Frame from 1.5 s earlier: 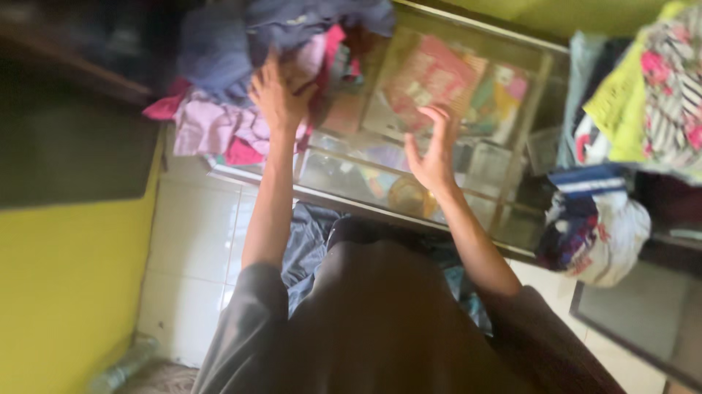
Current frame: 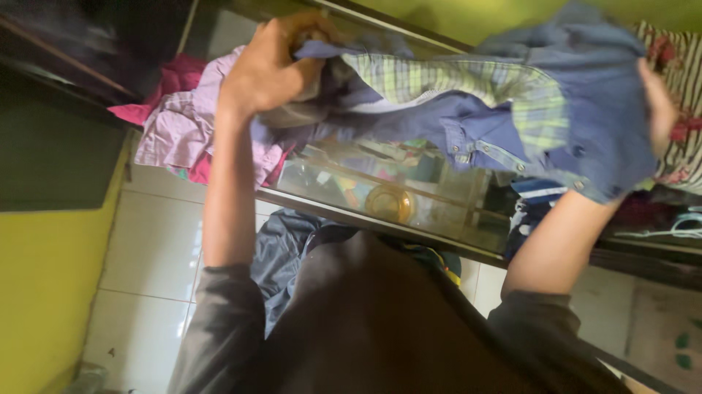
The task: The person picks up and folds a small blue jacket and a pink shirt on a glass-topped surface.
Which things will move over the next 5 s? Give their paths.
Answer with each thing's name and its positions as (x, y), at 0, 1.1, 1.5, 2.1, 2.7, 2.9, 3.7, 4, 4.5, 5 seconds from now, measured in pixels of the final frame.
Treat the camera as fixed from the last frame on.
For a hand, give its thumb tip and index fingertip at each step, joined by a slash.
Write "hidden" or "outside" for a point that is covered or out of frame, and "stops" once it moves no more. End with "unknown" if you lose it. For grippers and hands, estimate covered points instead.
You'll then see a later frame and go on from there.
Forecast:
small blue jacket with plaid collar: (494, 109) (389, 143) (394, 158) (398, 164) (399, 164) (393, 164) (387, 166) stops
left hand: (306, 54)/(319, 21) (277, 158)/(269, 152) (315, 169)/(306, 118) (348, 142)/(348, 115) (407, 105)/(394, 55) (385, 132)/(380, 93) (373, 145)/(368, 116) (367, 146)/(363, 127) (387, 140)/(385, 113) (367, 139)/(368, 120)
right hand: (648, 71)/(622, 56) (494, 181)/(492, 175) (492, 182)/(495, 170) (473, 149)/(477, 146) (458, 97)/(463, 90) (398, 158)/(402, 129) (402, 138)/(398, 105) (405, 136)/(406, 125) (417, 163)/(405, 139) (418, 140)/(414, 131)

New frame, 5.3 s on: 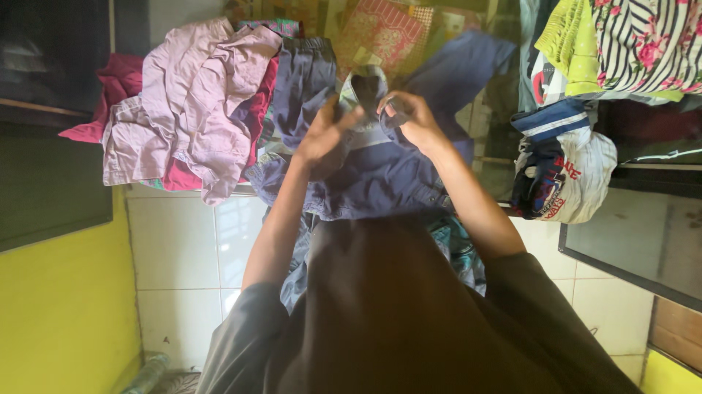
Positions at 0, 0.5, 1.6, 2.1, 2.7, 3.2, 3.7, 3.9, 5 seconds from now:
small blue jacket with plaid collar: (371, 151) (370, 153) (371, 152) (373, 153) (380, 151) (380, 149) (388, 147) (384, 147) (376, 144)
left hand: (352, 113)/(336, 96) (362, 122)/(352, 102) (358, 120)/(351, 113) (345, 110)/(340, 100) (346, 108)/(343, 91) (371, 123)/(353, 92) (358, 110)/(348, 93) (362, 113)/(348, 90) (361, 112)/(340, 82)
right hand: (383, 110)/(381, 112) (382, 122)/(383, 115) (374, 130)/(371, 112) (417, 135)/(405, 128) (420, 116)/(419, 106) (408, 104)/(409, 97) (413, 101)/(411, 102) (404, 114)/(406, 104) (368, 117)/(376, 102)

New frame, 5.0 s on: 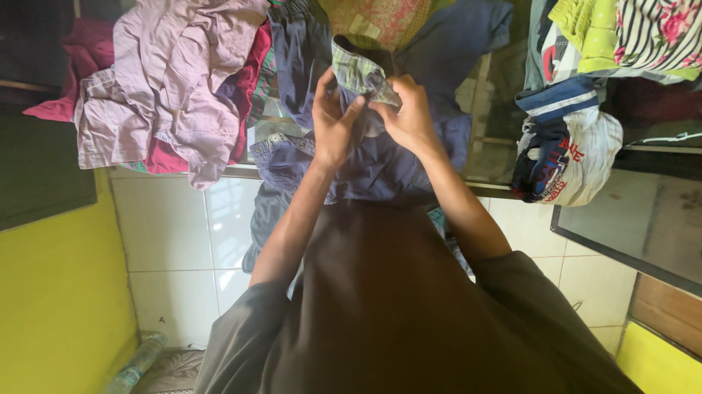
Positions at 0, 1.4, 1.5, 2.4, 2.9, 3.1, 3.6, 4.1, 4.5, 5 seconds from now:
small blue jacket with plaid collar: (375, 131) (378, 107) (382, 103) (389, 114) (379, 116) (388, 123) (373, 119) (382, 122) (375, 116) (368, 94)
left hand: (360, 98)/(338, 65) (366, 90)/(333, 34) (357, 97)/(323, 40) (402, 201)/(400, 184) (303, 84)/(267, 66) (288, 77)/(277, 55) (263, 82)/(231, 58) (238, 60)/(252, 68) (261, 88)/(263, 43) (305, 70)/(280, 14)
right hand: (368, 103)/(376, 87) (384, 35)/(390, 25) (397, 0)/outside (433, 184)/(428, 181) (395, 137)/(403, 135) (329, 107)/(329, 71) (352, 75)/(357, 50) (373, 59)/(365, 52) (359, 40)/(353, 36) outside

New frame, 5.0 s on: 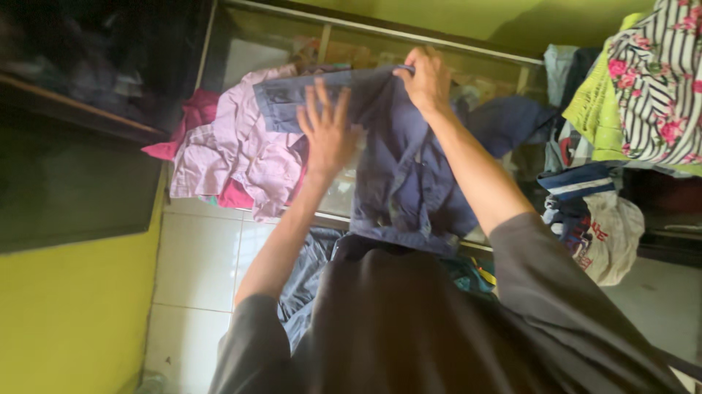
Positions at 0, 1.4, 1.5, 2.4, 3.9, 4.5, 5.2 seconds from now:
small blue jacket with plaid collar: (408, 153) (415, 181) (413, 183) (418, 186) (411, 183) (413, 181) (422, 181)
left hand: (354, 129)/(342, 85) (312, 275)/(328, 266) (311, 274)/(325, 259) (414, 172)/(398, 158) (403, 173)/(406, 168) (409, 194)/(393, 180) (412, 188)/(404, 176)
right hand: (394, 71)/(408, 63) (442, 231)/(448, 228) (450, 223)/(454, 223) (443, 183)/(459, 177) (415, 177)/(420, 171) (419, 156)/(424, 145) (425, 195)/(428, 185)

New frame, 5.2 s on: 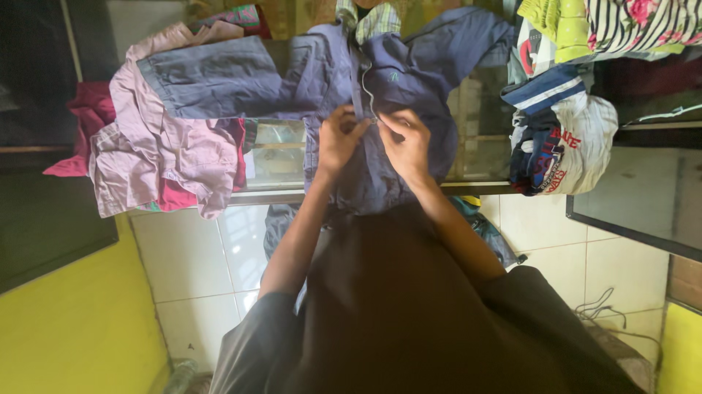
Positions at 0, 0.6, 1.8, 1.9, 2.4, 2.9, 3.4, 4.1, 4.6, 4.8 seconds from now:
small blue jacket with plaid collar: (375, 109) (374, 111) (373, 107) (373, 107) (372, 105) (371, 101) (362, 91) stops
left hand: (368, 121)/(359, 110) (371, 121)/(356, 107) (370, 118)/(351, 103) (371, 121)/(352, 103) (366, 127)/(356, 110) (364, 119)/(347, 105) (368, 124)/(355, 115) (379, 130)/(365, 124) (378, 132)/(358, 106) (377, 152)/(359, 109)
right hand: (379, 123)/(379, 111) (381, 124)/(379, 112) (379, 132)/(372, 115) (379, 134)/(372, 119) (372, 120)/(373, 101) (372, 110)/(370, 99) (377, 86)/(376, 74) (380, 126)/(379, 115) (372, 107)/(373, 100) (385, 112)/(384, 104)

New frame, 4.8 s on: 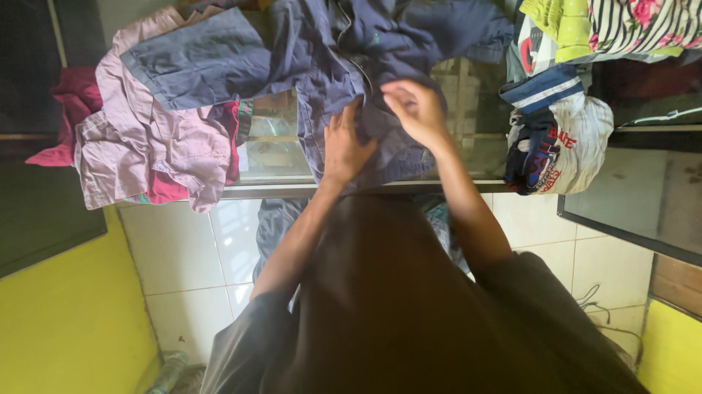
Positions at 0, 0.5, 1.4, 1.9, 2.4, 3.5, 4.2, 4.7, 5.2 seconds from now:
left hand: (376, 141)/(359, 96) (378, 138)/(359, 135) (358, 128)/(353, 121) (375, 130)/(347, 117) (374, 136)/(359, 118) (365, 121)/(353, 114) (375, 149)/(370, 144) (372, 140)/(370, 140) (378, 154)/(378, 148)
right hand: (385, 100)/(385, 92) (395, 138)/(395, 127) (377, 136)/(376, 126) (384, 144)/(375, 132) (373, 135)/(375, 127) (373, 120)/(375, 117) (385, 155)/(395, 123) (382, 154)/(379, 141) (383, 149)/(377, 138)

